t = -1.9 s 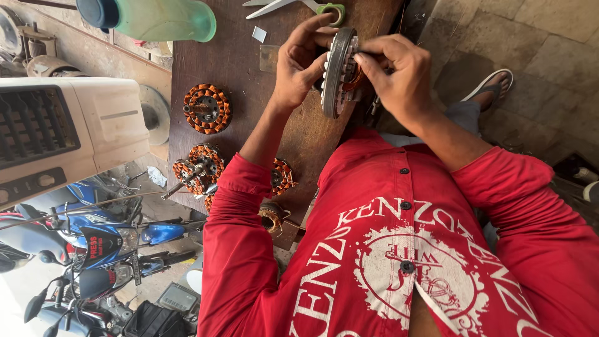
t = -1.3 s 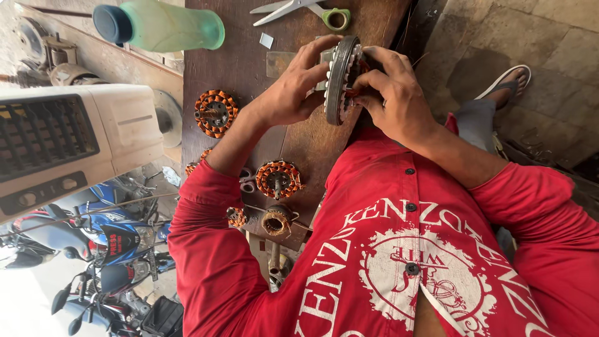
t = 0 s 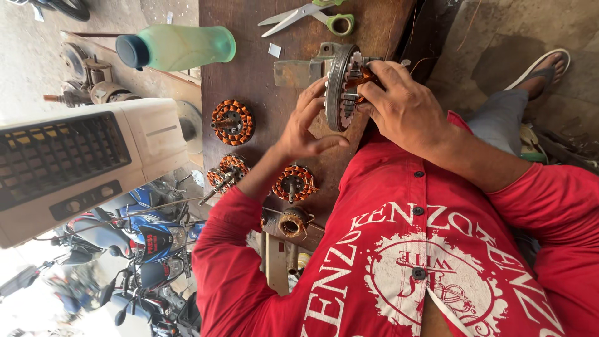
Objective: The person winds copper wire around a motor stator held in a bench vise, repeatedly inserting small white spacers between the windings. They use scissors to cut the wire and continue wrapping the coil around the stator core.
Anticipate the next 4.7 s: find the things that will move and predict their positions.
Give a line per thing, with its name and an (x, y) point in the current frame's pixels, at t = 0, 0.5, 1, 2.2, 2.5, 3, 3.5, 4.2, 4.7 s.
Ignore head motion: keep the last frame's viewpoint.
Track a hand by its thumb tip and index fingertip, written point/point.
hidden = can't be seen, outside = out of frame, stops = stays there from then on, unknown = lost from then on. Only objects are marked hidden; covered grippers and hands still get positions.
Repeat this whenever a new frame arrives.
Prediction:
small white spacer: hidden hidden hidden hidden hidden hidden hidden outside (334, 84)
left hand: (346, 140)/(334, 93) (349, 131)/(331, 95) (332, 105)/(344, 81) (346, 107)/(358, 84) (335, 101)/(355, 71) (337, 99)/(352, 78) (336, 121)/(336, 108) outside (333, 102)/(327, 43)
right hand: (365, 107)/(363, 84) (366, 109)/(367, 96) (367, 107)/(371, 87) (369, 108)/(372, 98) (366, 106)/(371, 96) (369, 109)/(368, 96) (372, 118)/(367, 102) (437, 73)/(439, 66) (347, 107)/(339, 82)

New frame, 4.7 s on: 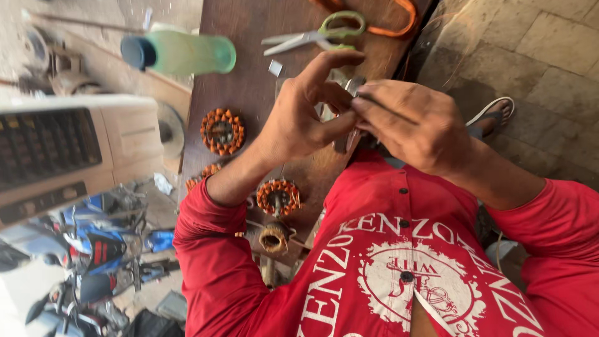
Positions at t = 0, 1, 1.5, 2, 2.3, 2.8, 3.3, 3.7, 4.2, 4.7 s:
grey ring stator with white slot liners: (348, 117) (364, 109) (366, 111) (364, 114) (357, 111) (359, 102) (356, 101) (360, 102) (363, 108) (363, 108)
small white spacer: (355, 101) (370, 122) (372, 124) (367, 127) hidden hidden hidden hidden hidden hidden
left hand: (350, 118)/(353, 63) (361, 157)/(359, 121) (359, 163)/(359, 121) (357, 160)/(351, 118) (343, 111)/(336, 102) (352, 104)/(355, 90) (343, 93)/(331, 94) (345, 94)/(332, 92) (366, 147)/(362, 144) (371, 154)/(374, 145)
right hand: (363, 124)/(364, 99) (382, 129)/(376, 117) (380, 129)/(380, 119) (381, 137)/(373, 122) (386, 131)/(370, 113) (383, 114)/(374, 106) (370, 105)/(376, 69) (380, 96)/(384, 74) (389, 115)/(398, 100) (384, 163)/(388, 158)

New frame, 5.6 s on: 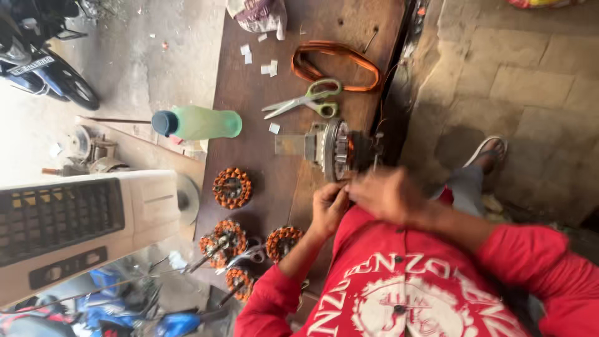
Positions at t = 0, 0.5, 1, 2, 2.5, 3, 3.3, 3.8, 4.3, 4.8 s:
grey ring stator with white slot liners: (336, 150) (336, 150) (336, 150) (320, 137) (327, 142) (320, 142) (322, 142) (326, 138) (337, 146) (328, 146)
metal vise handle: (377, 154) (377, 154) (377, 150) (361, 125) (365, 159) (367, 153) (369, 141) (370, 138) (371, 160) hidden
left hand: (343, 175)/(343, 185) (342, 188)/(346, 184) (347, 188)/(322, 178) (316, 166)/(317, 145) (317, 172)/(317, 157) (319, 167)/(318, 144) (322, 171)/(325, 152) (324, 161)/(327, 148) (328, 172)/(331, 152) (298, 135)/(315, 144)
right hand: (360, 183)/(358, 178) (358, 169)/(359, 165) (380, 131)/(379, 123) (360, 127)/(359, 124) (349, 174)/(361, 140) (359, 160)/(362, 140) (366, 133)/(367, 128) (372, 122)/(377, 113) (367, 169)/(371, 148) (365, 166)/(369, 129)

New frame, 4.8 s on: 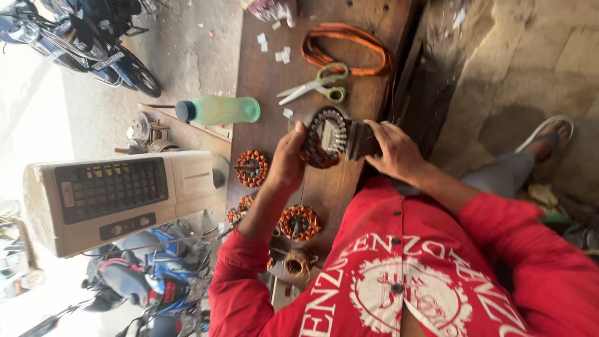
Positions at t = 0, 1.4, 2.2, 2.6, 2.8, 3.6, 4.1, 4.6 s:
grey ring stator with white slot liners: (326, 137) (337, 139) (332, 145) (340, 148) (337, 150) (340, 141) (344, 137) (341, 142)
left hand: (296, 127)/(314, 135) (324, 136)/(335, 147) (317, 137)/(326, 151) (324, 176)/(324, 152) (332, 177)/(327, 157) (338, 177)/(330, 158) (341, 174)/(335, 153) (298, 135)/(315, 120)
right hand: (371, 156)/(372, 119) (390, 129)/(394, 126) (393, 124)/(391, 130) (356, 178)/(365, 160) (331, 179)/(337, 160) (343, 176)/(340, 161) (352, 170)/(350, 161) (389, 163)/(398, 128)

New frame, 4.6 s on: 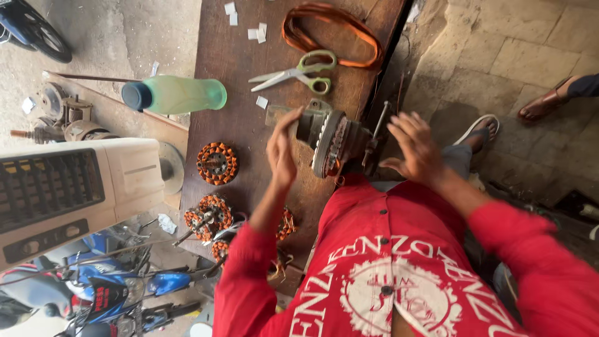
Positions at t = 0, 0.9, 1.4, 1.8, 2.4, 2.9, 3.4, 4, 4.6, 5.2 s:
copper wire coil: (332, 36) (332, 36) (315, 10) (327, 14) (329, 13) outside (436, 4) (490, 82) (445, 106) (445, 91)
green-handled scissors: (295, 72) (295, 72) (289, 68) (274, 70) (261, 84) stops
left hand: (282, 131)/(299, 112) (295, 71)/(293, 57) (285, 73)/(285, 68) (270, 78)/(275, 68) (299, 25)/outside outside (412, 233)/(425, 209) (451, 115)/(465, 108) (462, 133)/(461, 134) (469, 149)/(463, 136)
right hand: (379, 159)/(390, 123) (455, 36)/(450, 25) (333, 40)/(334, 33) (339, 48)/(344, 45) (342, 16)/(338, 10) outside (442, 25)/(434, 15) (498, 114)/(496, 101) (441, 67)/(451, 46) (449, 122)/(448, 113)

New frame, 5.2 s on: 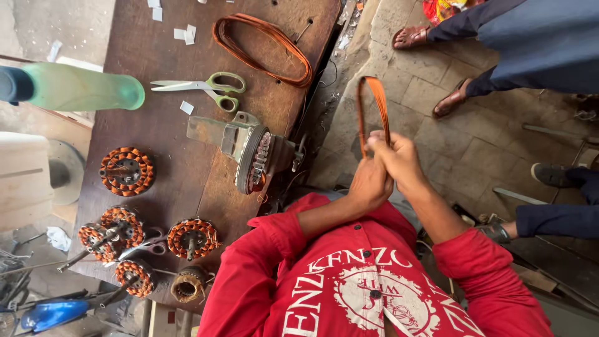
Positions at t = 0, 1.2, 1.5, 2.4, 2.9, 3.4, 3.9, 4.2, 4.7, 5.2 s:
grey ring stator with white slot liners: (255, 160) (255, 160) (255, 160) (255, 160) (265, 158) (273, 156) (273, 150) stops
copper wire coil: (374, 117) (340, 162) (332, 163) (301, 163) (337, 150) (307, 143) (315, 140) (316, 138) (311, 139) (308, 140)
left hand: (393, 170)/(388, 158) (319, 174)/(326, 185) (300, 194)/(307, 196) (243, 191)/(235, 186) (243, 152)/(246, 148) (251, 152)/(249, 138) (251, 154)/(257, 143) (258, 151)/(262, 137) (249, 147)/(252, 142) (251, 139)/(253, 129)
right hand: (377, 145)/(376, 137) (342, 170)/(337, 151) (311, 245)/(282, 192) (289, 188)/(300, 158) (289, 159)/(282, 144) (285, 161)/(285, 150) (291, 164)/(282, 149) (286, 161)/(288, 151) (286, 158)/(288, 149) (291, 161)/(288, 150)

